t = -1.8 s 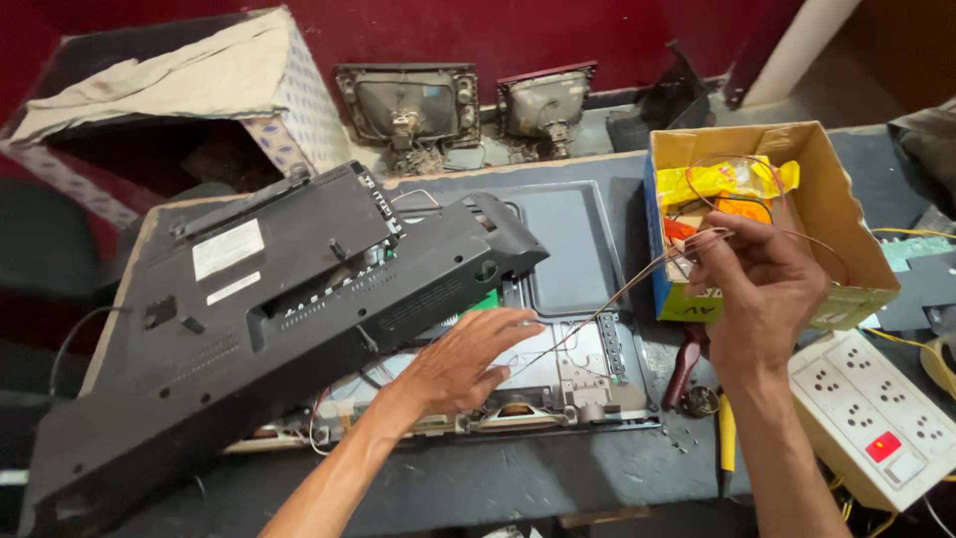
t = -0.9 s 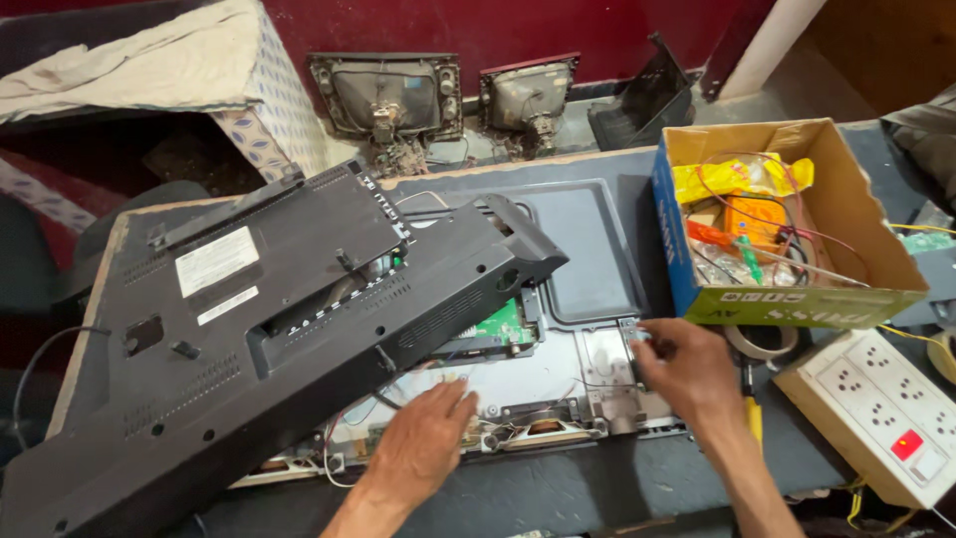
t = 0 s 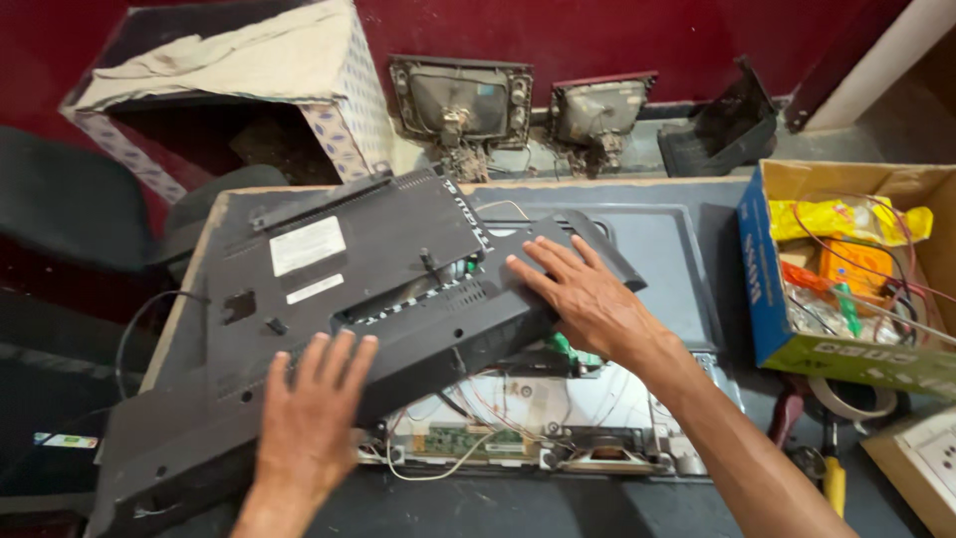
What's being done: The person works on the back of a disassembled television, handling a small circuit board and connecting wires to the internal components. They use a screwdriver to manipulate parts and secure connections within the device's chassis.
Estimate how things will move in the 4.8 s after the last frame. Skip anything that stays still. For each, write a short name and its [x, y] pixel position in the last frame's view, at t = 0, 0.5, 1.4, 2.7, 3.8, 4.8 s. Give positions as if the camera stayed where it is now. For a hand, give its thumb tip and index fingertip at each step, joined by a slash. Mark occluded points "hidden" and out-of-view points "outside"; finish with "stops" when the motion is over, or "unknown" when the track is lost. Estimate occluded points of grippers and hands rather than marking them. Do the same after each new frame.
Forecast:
black plastic TV back cover: [356, 321] [346, 292] [373, 265] [361, 263] stops
thin wire bundle with small circuit board: [597, 400] [597, 400] [597, 400] [556, 386] [574, 396] [583, 393]
left hand: [355, 435]/[369, 331] [329, 370]/[361, 294] [357, 342]/[370, 251] [464, 440]/[474, 412] [373, 384]/[392, 354] [347, 370]/[376, 342]
right hand: [566, 317]/[512, 259] [558, 307]/[523, 253] [529, 296]/[508, 240] [582, 388]/[583, 376] [492, 424]/[495, 409] [526, 423]/[493, 375]

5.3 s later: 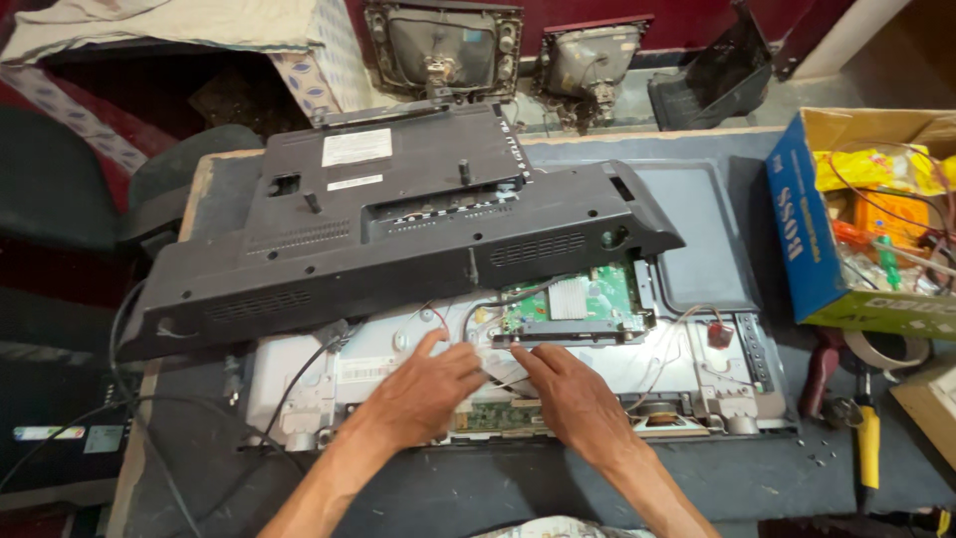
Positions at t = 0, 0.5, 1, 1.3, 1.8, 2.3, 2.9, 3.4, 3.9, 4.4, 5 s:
thin wire bundle with small circuit board: [635, 381] [542, 382] [606, 394] [633, 387] [643, 385] [641, 362] [652, 365] [632, 353] [654, 344] [656, 391] [659, 385]
left hand: [450, 407]/[481, 383] [412, 373]/[399, 361] [422, 417]/[478, 363] [537, 424]/[569, 371] [510, 381]/[504, 380] [569, 429]/[582, 418] [577, 409]/[566, 407] [594, 414]/[575, 420] [574, 376]/[569, 374] [477, 375]/[506, 358] [445, 386]/[448, 367]
right hand: [541, 386]/[517, 346] [623, 394]/[589, 346] [702, 363]/[667, 324] [708, 342]/[688, 319] [760, 316]/[744, 299] [702, 303]/[700, 293] [700, 337]/[694, 324] [662, 317]/[670, 319] [780, 325]/[779, 312] [812, 409]/[809, 392] [881, 400]/[862, 376]

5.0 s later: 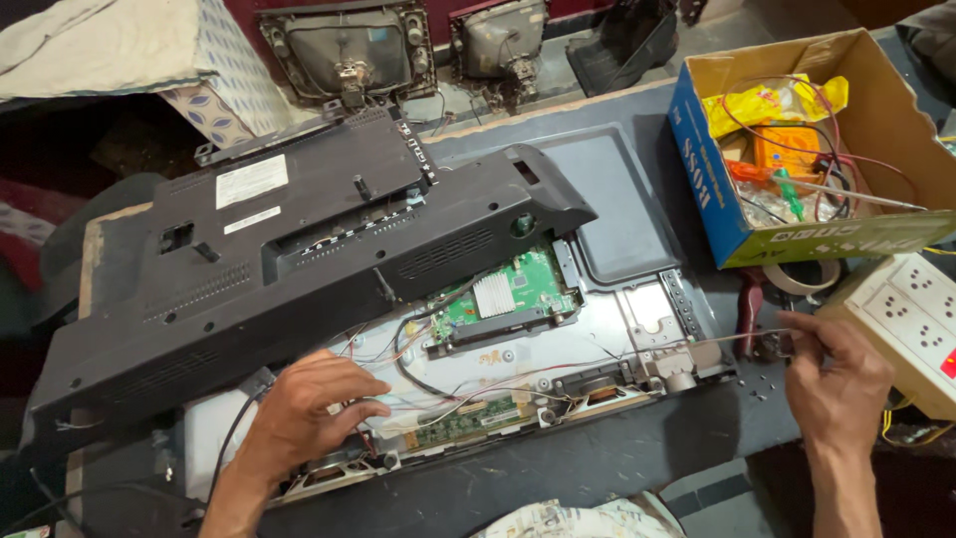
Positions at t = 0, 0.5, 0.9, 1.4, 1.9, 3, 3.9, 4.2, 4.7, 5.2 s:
thin wire bundle with small circuit board: [597, 363] [587, 322] [589, 331] [577, 362] [558, 359] [568, 368] [559, 343] [560, 352] [554, 355] [551, 347]
left hand: [383, 411]/[382, 392] [339, 405]/[364, 380] [414, 431]/[444, 396] [360, 393]/[382, 376] [333, 406]/[334, 391] [330, 406]/[397, 381] [336, 397]/[365, 370] [320, 404]/[343, 384] [327, 408]/[347, 392] [332, 393]/[350, 372]
right hand: [805, 334]/[786, 315] [827, 341]/[801, 322] [830, 340]/[801, 322] [828, 344]/[804, 328] [787, 329]/[768, 323] [771, 333]/[750, 322] [767, 330]/[750, 323] [757, 335]/[746, 322] [746, 325]/[731, 314] [747, 326]/[731, 313]

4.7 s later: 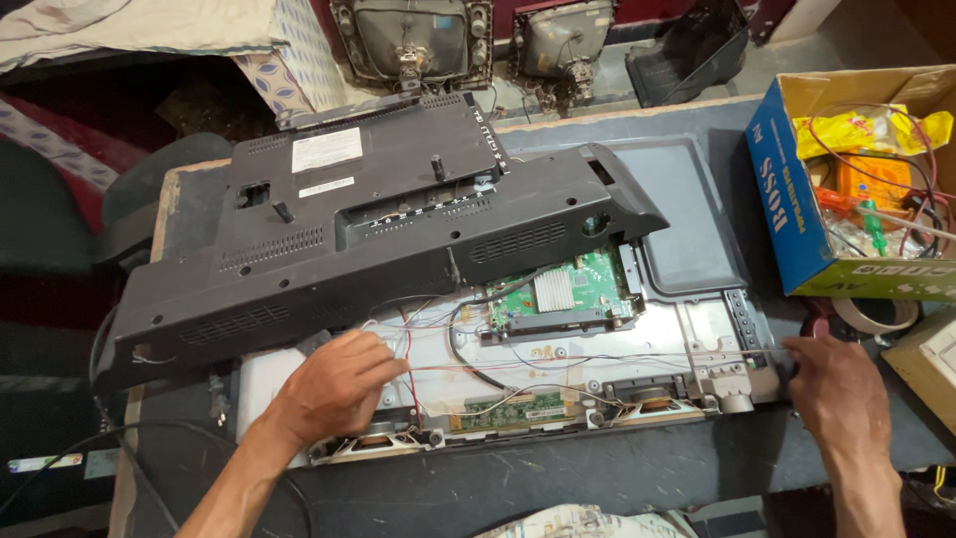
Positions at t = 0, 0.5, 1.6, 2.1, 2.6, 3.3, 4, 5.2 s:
thin wire bundle with small circuit board: [605, 359] [603, 351] [592, 341] [596, 340] [602, 341] [618, 357] [603, 339] [589, 342]
left hand: [378, 382]/[400, 369] [384, 369]/[405, 350] [362, 354]/[365, 340] [407, 337]/[402, 326] [406, 323]/[405, 320] [392, 310]/[387, 311] [411, 329]/[415, 332] [397, 342]/[402, 312]
right hand: [805, 353]/[789, 340] [807, 354]/[789, 339] [818, 358]/[805, 357] [815, 367]/[803, 356] [827, 375]/[810, 362] [883, 400]/[866, 376] [818, 351]/[800, 331] [504, 377]/[485, 353]

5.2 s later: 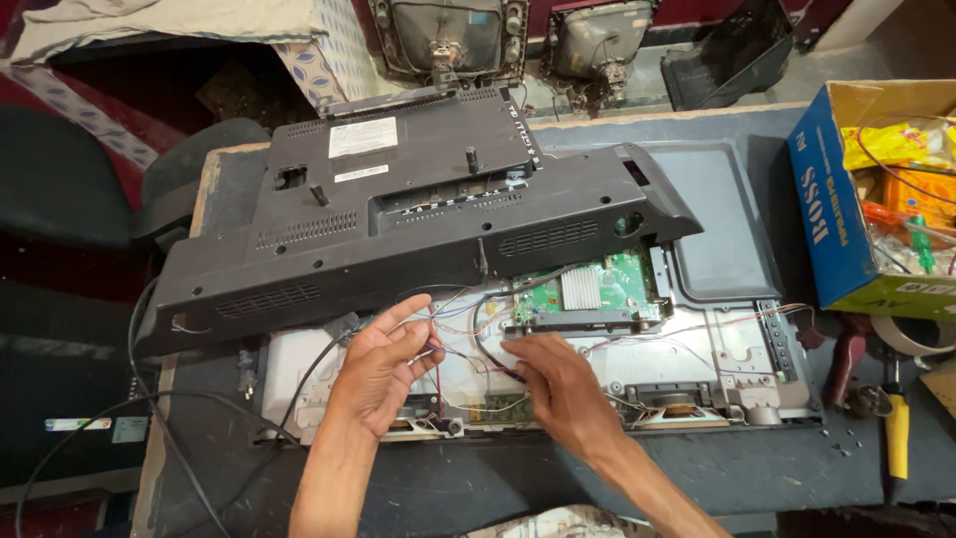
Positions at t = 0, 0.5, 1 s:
right hand: [526, 369]/[508, 344] [492, 454]/[490, 446] [511, 402]/[512, 366]

